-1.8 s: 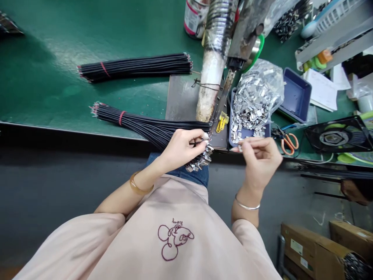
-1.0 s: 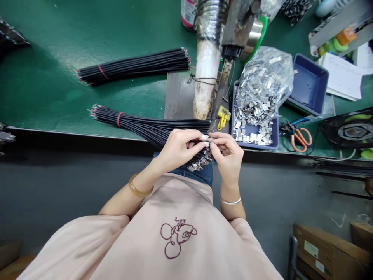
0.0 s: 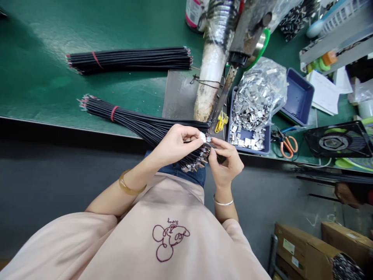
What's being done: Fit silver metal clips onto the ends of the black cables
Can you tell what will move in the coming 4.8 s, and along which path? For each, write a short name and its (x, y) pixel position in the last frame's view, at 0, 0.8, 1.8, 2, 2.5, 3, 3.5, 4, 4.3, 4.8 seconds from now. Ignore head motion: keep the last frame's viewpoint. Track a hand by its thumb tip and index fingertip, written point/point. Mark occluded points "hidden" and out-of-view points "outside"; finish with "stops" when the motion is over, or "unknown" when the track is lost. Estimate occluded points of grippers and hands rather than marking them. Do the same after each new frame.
silver metal clip: (209, 139) (209, 135) (208, 137) (208, 136) (209, 137) (210, 135) (210, 143) (204, 145) (205, 143) (210, 139)
left hand: (206, 141)/(197, 149) (204, 138)/(202, 142) (204, 140)/(202, 145) (204, 139)/(203, 144) (204, 142)/(203, 148) (204, 139)/(202, 143) (204, 145)/(201, 151) (200, 146)/(197, 154) (200, 147)/(198, 155) (205, 141)/(201, 148)
right hand: (211, 150)/(212, 152) (212, 143)/(210, 144) (211, 143)/(210, 146) (211, 140)/(210, 142) (210, 148)/(210, 149) (210, 142)/(210, 143) (209, 149)/(210, 149) (212, 148)/(215, 146) (207, 147)/(206, 150) (218, 147)/(220, 145)

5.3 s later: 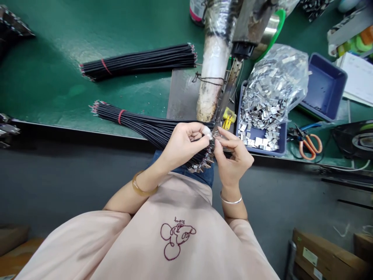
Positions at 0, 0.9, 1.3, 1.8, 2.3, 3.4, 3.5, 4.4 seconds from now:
silver metal clip: hidden hidden hidden hidden hidden hidden (256, 132) (211, 143)
thin silver solder wire: hidden hidden (251, 159) (227, 143) (230, 143) hidden hidden hidden
left hand: (211, 139)/(205, 144) (211, 140)/(206, 145) (208, 144)/(206, 150) (208, 141)/(205, 145) (208, 142)/(206, 148) (202, 142)/(203, 146) (203, 149)/(206, 149) (206, 148)/(207, 152)
right hand: (216, 143)/(217, 145) (225, 148)/(228, 149) (247, 175)/(246, 167) (218, 158)/(219, 160) (221, 160)/(223, 163) (252, 128)/(251, 129) (259, 129)/(262, 132) (214, 147)/(212, 147)

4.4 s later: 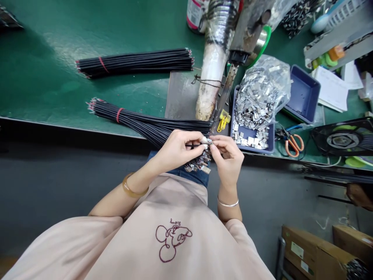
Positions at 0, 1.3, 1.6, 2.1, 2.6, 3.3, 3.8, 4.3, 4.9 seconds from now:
silver metal clip: (209, 141) (214, 139) (209, 138) (212, 135) (211, 135) (212, 135) (212, 139) (209, 146) (205, 147)
left hand: (204, 146)/(205, 150) (206, 141)/(204, 147) (206, 140)/(204, 148) (207, 140)/(204, 146) (206, 141)/(203, 146) (206, 139)/(205, 144) (206, 142)/(205, 148) (202, 149)/(201, 156) (196, 152)/(204, 145)
right hand: (212, 145)/(210, 145) (220, 148)/(220, 146) (209, 149)/(210, 151) (213, 145)/(213, 146) (213, 146)/(213, 147) (214, 141)/(213, 142) (213, 147)/(214, 149) (216, 145)/(216, 146) (209, 153)/(205, 148)

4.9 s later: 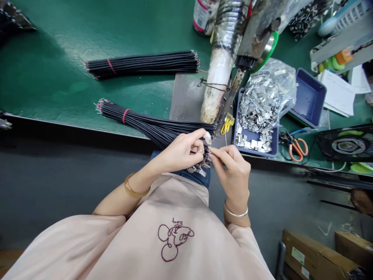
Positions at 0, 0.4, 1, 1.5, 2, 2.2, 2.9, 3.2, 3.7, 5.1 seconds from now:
silver metal clip: (209, 149) (213, 150) (208, 152) (212, 148) (216, 143) (217, 137) (216, 138) (217, 136) (214, 150) hidden
left hand: (199, 154)/(207, 148) (205, 153)/(206, 155) (202, 156)/(209, 149) (211, 151)/(208, 154) (211, 144)/(208, 149) (211, 142)/(207, 147) (211, 141)/(208, 146) (211, 140)/(208, 144) (206, 154)/(207, 156) (210, 145)/(209, 149)
right hand: (213, 155)/(209, 150) (217, 153)/(215, 156) (210, 155)/(207, 154) (217, 153)/(215, 154) (221, 150)/(221, 149) (219, 146)/(218, 147) (217, 148)/(218, 152) (218, 146)/(218, 150) (269, 153)/(268, 146) (216, 145)/(214, 146)

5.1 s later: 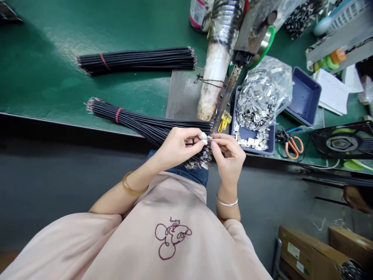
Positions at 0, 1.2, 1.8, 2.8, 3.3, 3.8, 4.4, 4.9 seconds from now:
silver metal clip: (210, 138) (216, 136) (212, 135) (211, 137) (213, 147) (209, 146) (211, 147) (212, 136)
thin silver solder wire: hidden hidden hidden hidden (218, 135) (227, 135) (218, 137) hidden
right hand: (213, 142)/(211, 143) (220, 146)/(220, 147) (214, 144)/(214, 144) (212, 144)/(213, 146) (217, 148)/(219, 148) (221, 146)/(223, 145) (217, 147)/(216, 149) (215, 145)/(215, 144)

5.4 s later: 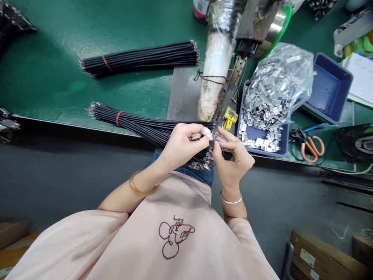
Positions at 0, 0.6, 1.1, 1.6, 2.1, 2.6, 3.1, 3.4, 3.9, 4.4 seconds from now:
silver metal clip: (216, 135) (212, 152) hidden hidden hidden hidden hidden hidden hidden hidden
silver metal clip: hidden hidden hidden (254, 138) (214, 141) (212, 142) (212, 142) (212, 142) (211, 142) (209, 139)
left hand: (210, 139)/(208, 146) (207, 156)/(211, 158) (193, 127)/(195, 129) (205, 149)/(207, 153) (207, 145)/(208, 150) (208, 146)/(208, 149) (207, 147)/(209, 149) (207, 147)/(209, 150) (207, 148)/(209, 150) (207, 145)/(204, 151)

